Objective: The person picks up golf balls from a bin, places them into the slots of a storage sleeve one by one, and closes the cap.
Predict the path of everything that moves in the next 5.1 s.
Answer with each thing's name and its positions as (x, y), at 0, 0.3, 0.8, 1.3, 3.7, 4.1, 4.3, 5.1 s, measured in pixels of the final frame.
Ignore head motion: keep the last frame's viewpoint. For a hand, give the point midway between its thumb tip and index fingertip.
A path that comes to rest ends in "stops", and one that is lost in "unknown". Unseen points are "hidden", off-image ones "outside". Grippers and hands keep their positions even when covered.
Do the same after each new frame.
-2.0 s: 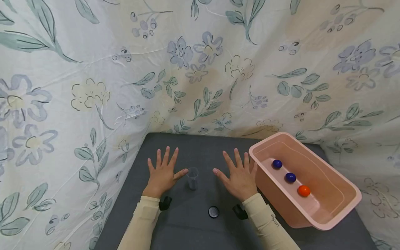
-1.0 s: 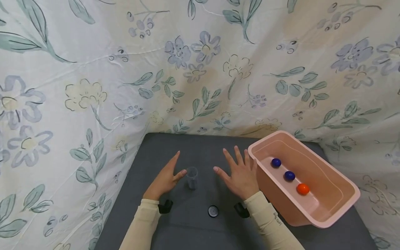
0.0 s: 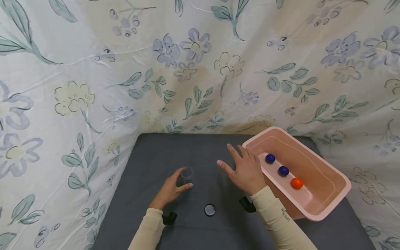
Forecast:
right hand: (225, 154) (228, 153) (242, 151) (258, 147) (271, 164) unknown

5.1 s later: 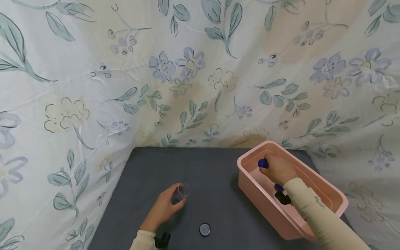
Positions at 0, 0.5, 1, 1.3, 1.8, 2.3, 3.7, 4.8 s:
clear plastic tube: (181, 192) (186, 191) (189, 192) (190, 193) (192, 194) (194, 192) stops
blue golf ball: (263, 163) (254, 163) (234, 174) (220, 182) (209, 185) (204, 186) (190, 197) (190, 198)
left hand: (186, 195) (192, 194) (195, 194) (195, 196) (197, 197) (201, 194) stops
right hand: (263, 166) (255, 167) (234, 176) (220, 184) (209, 186) (203, 188) (219, 180) (255, 163)

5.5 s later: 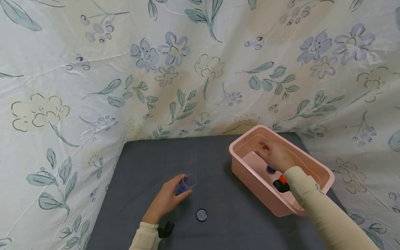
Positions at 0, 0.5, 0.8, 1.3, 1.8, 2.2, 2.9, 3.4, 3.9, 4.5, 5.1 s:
blue golf ball: (271, 169) (271, 169) (271, 169) (271, 169) (269, 167) (269, 168) (264, 161) (258, 154) (244, 152) (219, 162) (199, 171)
right hand: (258, 146) (264, 150) (268, 154) (272, 162) (273, 167) (273, 169) (267, 164) (257, 156) (244, 156) (219, 164) (199, 173)

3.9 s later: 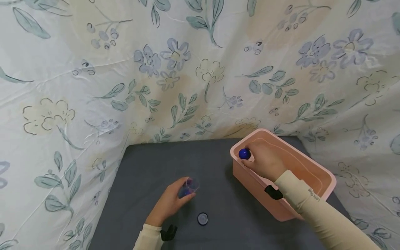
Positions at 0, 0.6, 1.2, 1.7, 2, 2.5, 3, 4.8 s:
blue golf ball: (244, 154) (220, 164) (200, 172) (194, 180) (190, 186) (190, 187) (189, 188) (189, 190)
right hand: (245, 158) (220, 167) (199, 175) (194, 182) (195, 181) (212, 166) (236, 158) (285, 179)

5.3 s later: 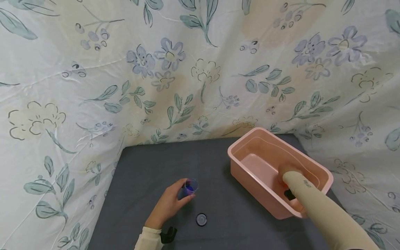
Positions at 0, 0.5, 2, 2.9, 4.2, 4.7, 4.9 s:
clear plastic tube: (189, 188) (188, 188) (188, 188) (189, 188) (184, 191) (181, 187) (180, 187)
orange golf ball: hidden hidden (251, 157) (212, 168) (188, 185) (182, 184) (181, 184)
left hand: (195, 190) (194, 190) (194, 190) (195, 190) (193, 188) (188, 186) (186, 186)

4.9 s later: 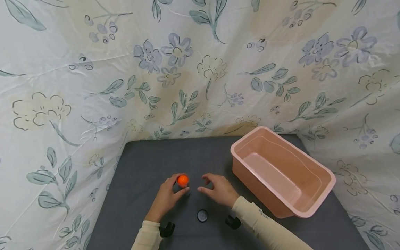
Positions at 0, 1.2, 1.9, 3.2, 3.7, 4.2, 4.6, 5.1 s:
round black cap: (202, 215) (202, 216) (202, 210) (197, 187) (185, 183) (182, 182) (182, 181) (182, 178)
left hand: (189, 183) (188, 185) (186, 184) (180, 178) stops
right hand: (200, 185) (201, 217) (201, 214) (198, 190) (185, 186) (182, 186) (181, 183) (184, 182)

